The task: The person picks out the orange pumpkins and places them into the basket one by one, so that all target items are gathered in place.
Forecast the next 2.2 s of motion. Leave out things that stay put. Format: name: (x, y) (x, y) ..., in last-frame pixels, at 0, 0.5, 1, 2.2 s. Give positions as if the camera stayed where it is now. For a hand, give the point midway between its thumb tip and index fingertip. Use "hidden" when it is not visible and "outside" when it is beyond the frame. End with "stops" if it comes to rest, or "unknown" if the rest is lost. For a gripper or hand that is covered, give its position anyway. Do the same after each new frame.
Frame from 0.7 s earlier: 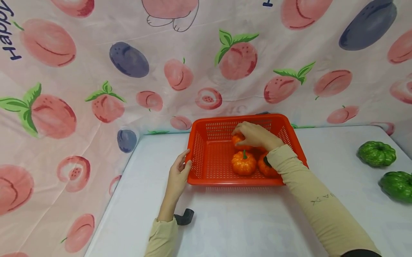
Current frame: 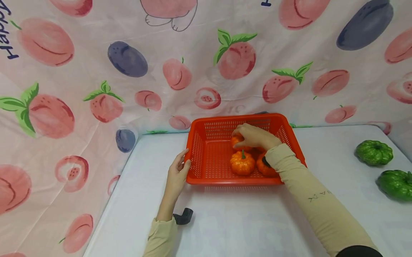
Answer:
left hand: (191, 154) (191, 154) (191, 154) (193, 143)
right hand: (234, 143) (235, 142) (237, 142) (251, 136)

